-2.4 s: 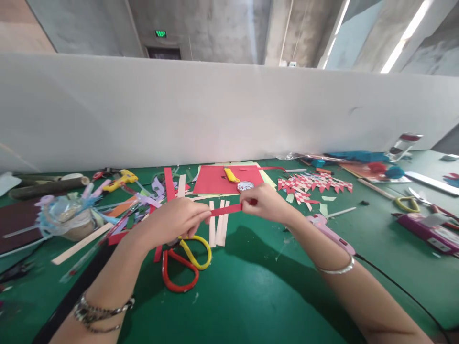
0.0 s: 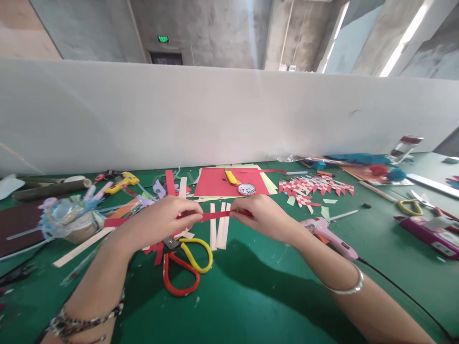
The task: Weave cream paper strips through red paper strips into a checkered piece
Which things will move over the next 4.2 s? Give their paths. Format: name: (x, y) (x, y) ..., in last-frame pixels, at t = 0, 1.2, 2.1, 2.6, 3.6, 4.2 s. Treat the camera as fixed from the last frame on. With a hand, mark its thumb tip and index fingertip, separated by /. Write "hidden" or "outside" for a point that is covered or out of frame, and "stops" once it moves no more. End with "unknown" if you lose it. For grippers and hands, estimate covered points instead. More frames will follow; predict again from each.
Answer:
long red paper strip: (208, 216) (223, 202) (215, 190) (219, 197) (230, 215) (213, 199)
left hand: (204, 215)/(198, 228) (195, 196)/(192, 211) (160, 188)/(161, 197) (164, 178)/(176, 171) (227, 213)/(218, 233) (195, 200)/(190, 218)
right hand: (231, 213)/(232, 217) (245, 202)/(259, 212) (261, 188)/(271, 197) (253, 199)/(259, 207) (243, 215)/(246, 219) (266, 187)/(269, 193)

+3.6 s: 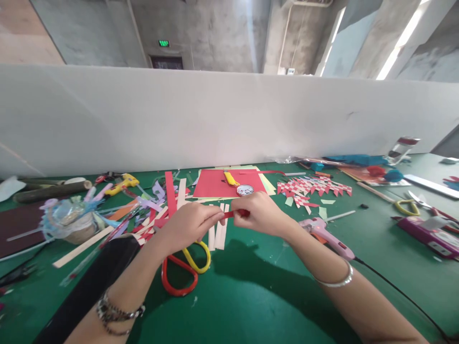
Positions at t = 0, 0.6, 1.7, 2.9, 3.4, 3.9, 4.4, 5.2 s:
long red paper strip: (228, 215) (211, 200) (231, 213) (222, 197) (224, 212) (226, 214) (226, 205) (214, 196)
left hand: (225, 213)/(216, 233) (194, 201)/(189, 218) (215, 208)/(211, 221) (178, 191)/(179, 198) (219, 210)/(216, 226) (221, 210)/(209, 229) (205, 202)/(192, 220) (173, 186)/(175, 202)
right hand: (241, 215)/(244, 219) (264, 188)/(267, 194) (245, 211)/(253, 222) (266, 194)/(274, 205) (255, 200)/(256, 209) (233, 216)/(237, 228) (248, 205)/(253, 217) (250, 199)/(255, 213)

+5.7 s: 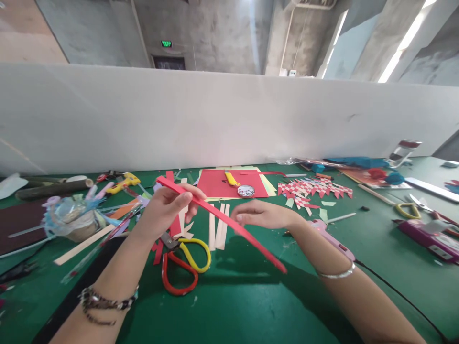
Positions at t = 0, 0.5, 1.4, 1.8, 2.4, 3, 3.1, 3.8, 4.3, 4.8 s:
long red paper strip: (222, 217) (242, 279) (231, 270) (230, 272) (227, 267) (221, 268) (223, 267) (224, 264) (214, 257) (218, 244)
left hand: (193, 193)/(202, 202) (246, 236)/(230, 258) (226, 200)/(225, 220) (225, 200)/(224, 223) (230, 202)/(225, 223) (225, 195)/(218, 222) (230, 199)/(227, 224) (229, 197)/(230, 222) (227, 194)/(229, 222) (219, 192)/(221, 219)
right hand: (233, 220)/(236, 231) (226, 205)/(233, 214) (226, 208)/(236, 219) (224, 208)/(236, 222) (231, 196)/(239, 214) (226, 199)/(235, 218) (228, 196)/(236, 216) (228, 193)/(241, 212) (229, 195)/(239, 211) (225, 200)/(235, 215)

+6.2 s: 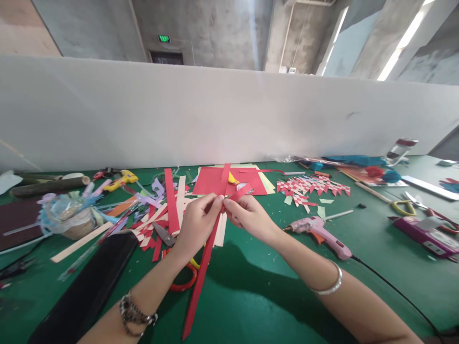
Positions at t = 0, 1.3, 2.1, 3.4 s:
long red paper strip: (209, 247) (222, 235) (226, 229) (223, 224)
right hand: (222, 199)/(240, 220) (222, 198)/(238, 215) stops

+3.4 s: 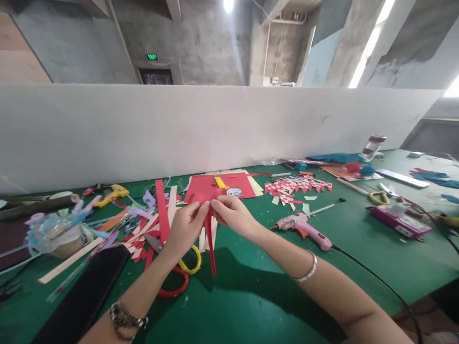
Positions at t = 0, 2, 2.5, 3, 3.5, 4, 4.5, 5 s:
long red paper strip: (209, 227) (215, 218) (215, 224) (208, 216) (219, 203) (219, 206) (220, 207) (216, 209)
right hand: (207, 201)/(222, 214) (216, 193)/(225, 210) (214, 197)/(223, 214) (206, 190)/(219, 204) (212, 181)/(226, 194) (214, 177)/(226, 193) (213, 179)/(226, 194) (213, 185)/(225, 196)

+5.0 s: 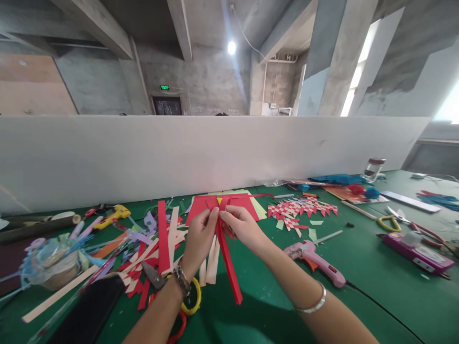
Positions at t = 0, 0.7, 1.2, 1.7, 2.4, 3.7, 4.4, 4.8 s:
long red paper strip: (222, 237) (223, 233) (222, 229) (217, 230) (215, 228) (219, 222) stops
left hand: (219, 208)/(213, 226) (222, 211)/(215, 229) (220, 210)/(213, 231) (214, 208)/(206, 230) (211, 209)/(204, 231) (216, 211)/(212, 230) stops

